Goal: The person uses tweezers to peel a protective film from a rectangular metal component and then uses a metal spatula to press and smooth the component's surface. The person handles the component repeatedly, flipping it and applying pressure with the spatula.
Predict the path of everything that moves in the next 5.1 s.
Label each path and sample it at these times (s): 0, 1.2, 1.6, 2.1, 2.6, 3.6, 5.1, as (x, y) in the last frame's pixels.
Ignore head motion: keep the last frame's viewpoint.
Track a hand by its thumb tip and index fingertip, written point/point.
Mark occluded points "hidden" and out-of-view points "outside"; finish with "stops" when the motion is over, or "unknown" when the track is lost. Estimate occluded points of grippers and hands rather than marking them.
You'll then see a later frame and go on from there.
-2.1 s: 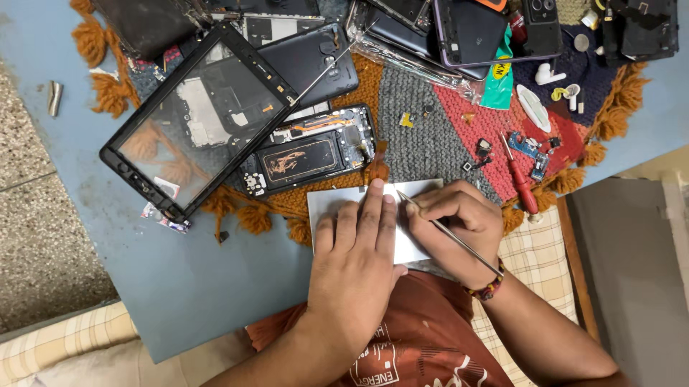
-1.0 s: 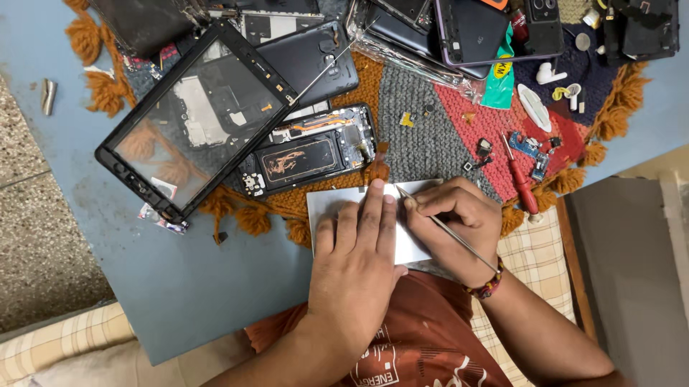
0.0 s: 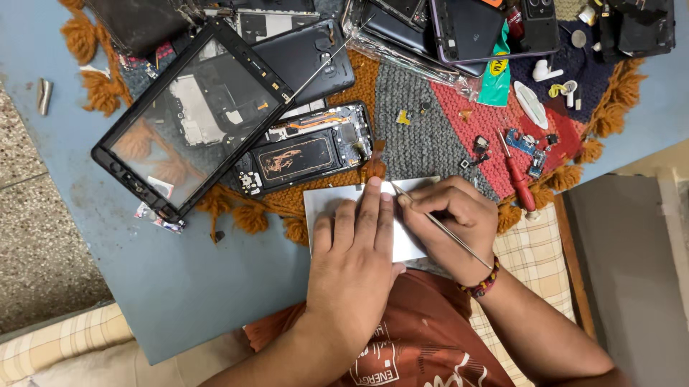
long metal tweezers: (442, 227) (445, 229) (445, 227) (447, 226) (453, 220) (430, 224) (421, 225)
left hand: (396, 265)/(381, 195) (397, 268)/(381, 196) (397, 267)/(382, 197) (398, 270)/(386, 197) (387, 220)/(382, 194) (367, 220)/(363, 175) (367, 221)/(362, 174)
right hand: (403, 205)/(417, 208) (406, 210)/(420, 210) (406, 208)/(421, 209) (408, 204)/(423, 207) (413, 220)/(428, 213) (390, 217)/(397, 214) (387, 219)/(390, 212)

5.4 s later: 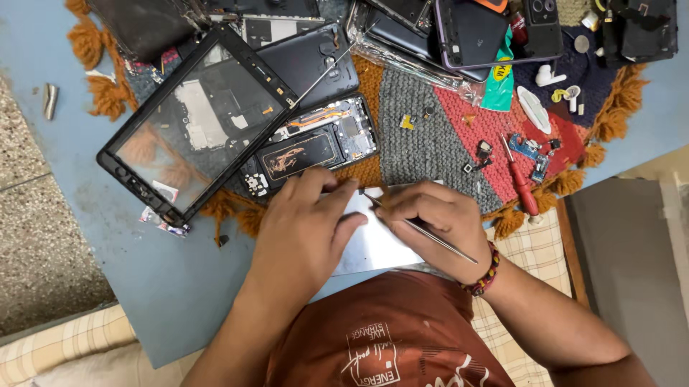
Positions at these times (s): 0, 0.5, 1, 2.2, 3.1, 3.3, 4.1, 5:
long metal tweezers: (422, 230) (423, 229) (423, 229) (420, 231) (415, 234) (412, 231) (437, 214) (419, 229)

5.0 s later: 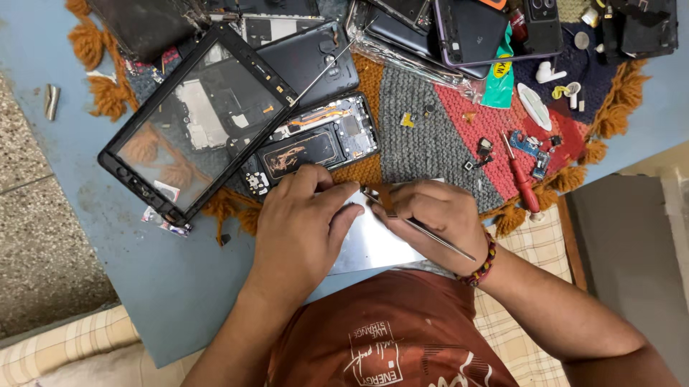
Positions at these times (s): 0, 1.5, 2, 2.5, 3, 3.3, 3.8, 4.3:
long metal tweezers: (420, 226) (426, 224) (422, 221) (426, 216) (420, 217) (427, 226) (417, 215) (392, 211)
left hand: (358, 209)/(354, 183) (357, 211)/(353, 184) (357, 210)/(353, 183) (355, 212)/(351, 185) (357, 211)/(353, 184) (356, 212)/(344, 184) (347, 238)/(349, 208) (351, 235)/(349, 207)
right hand: (383, 218)/(401, 220) (389, 217)/(397, 210) (389, 215)/(396, 210) (385, 213)/(398, 210) (379, 212)/(394, 207) (382, 220)/(392, 215) (386, 201)/(371, 196) (373, 205)/(360, 188)

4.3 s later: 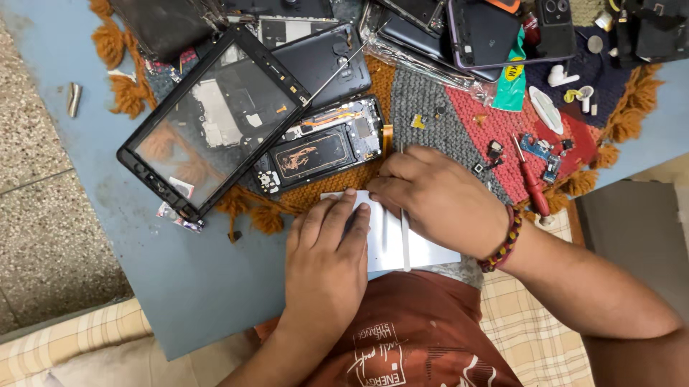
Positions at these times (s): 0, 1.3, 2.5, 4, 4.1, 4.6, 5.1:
long metal tweezers: (405, 213) (406, 212) (417, 210) (450, 195) stops
right hand: (386, 206)/(373, 190) (388, 213)/(367, 196) (383, 193)/(387, 189) (411, 200)/(435, 197) stops

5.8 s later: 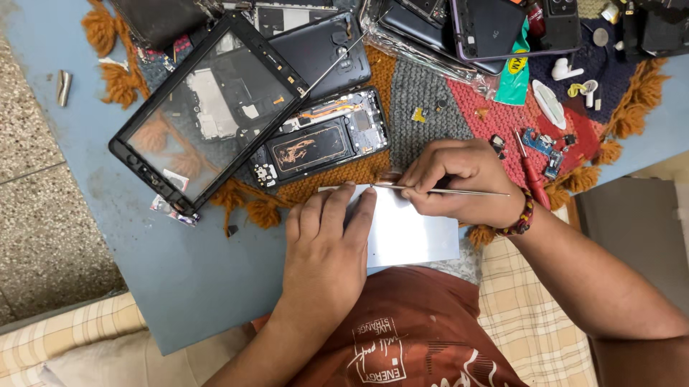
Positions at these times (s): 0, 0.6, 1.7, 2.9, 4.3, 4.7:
silver rectangular display panel with flex cable: (389, 225) (388, 225) (389, 224) (389, 224) (390, 225) (408, 234)
long metal tweezers: (440, 190) (441, 189) (435, 193) (448, 189) (478, 281) (514, 274)
left hand: (361, 231)/(368, 192) (362, 231)/(367, 192) (362, 230)/(367, 193) (364, 231)/(375, 187) (386, 186)/(376, 183) (381, 205)/(365, 203)
right hand: (406, 197)/(426, 195) (408, 196)/(427, 193) (404, 201)/(422, 196) (410, 195)/(431, 193) (449, 264)/(435, 275) (475, 252)/(460, 265)

